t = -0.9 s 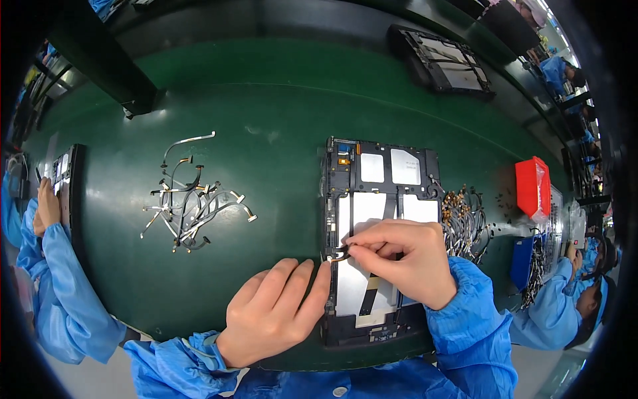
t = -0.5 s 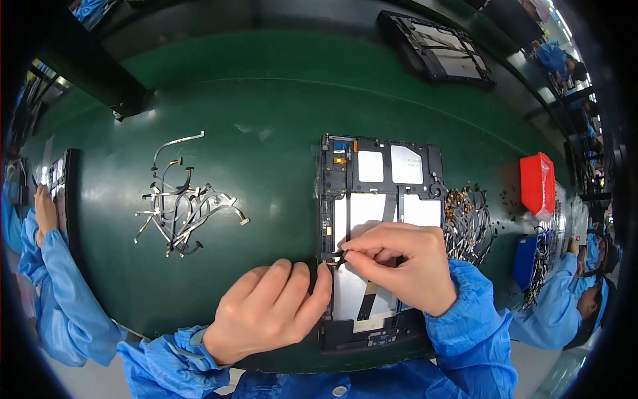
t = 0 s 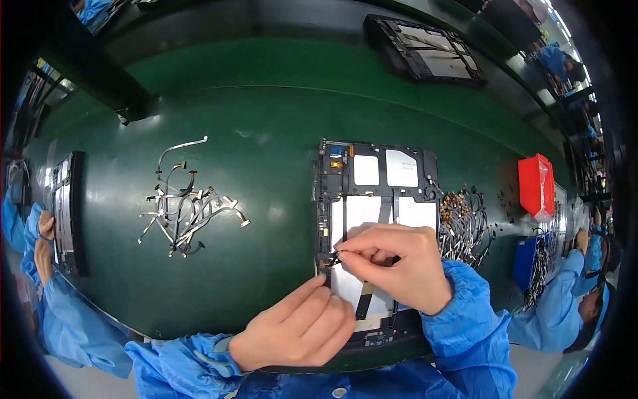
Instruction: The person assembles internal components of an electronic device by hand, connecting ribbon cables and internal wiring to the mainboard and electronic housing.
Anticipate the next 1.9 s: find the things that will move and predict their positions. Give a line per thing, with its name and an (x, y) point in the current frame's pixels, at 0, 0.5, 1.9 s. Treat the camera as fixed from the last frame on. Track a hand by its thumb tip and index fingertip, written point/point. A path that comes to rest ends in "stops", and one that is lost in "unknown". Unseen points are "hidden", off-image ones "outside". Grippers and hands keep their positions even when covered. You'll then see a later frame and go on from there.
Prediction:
left hand: (336, 310)/(337, 305) (351, 297)/(347, 291) (354, 299)/(340, 288)
right hand: (347, 257)/(346, 248) (358, 239)/(351, 222) (365, 258)/(355, 231)

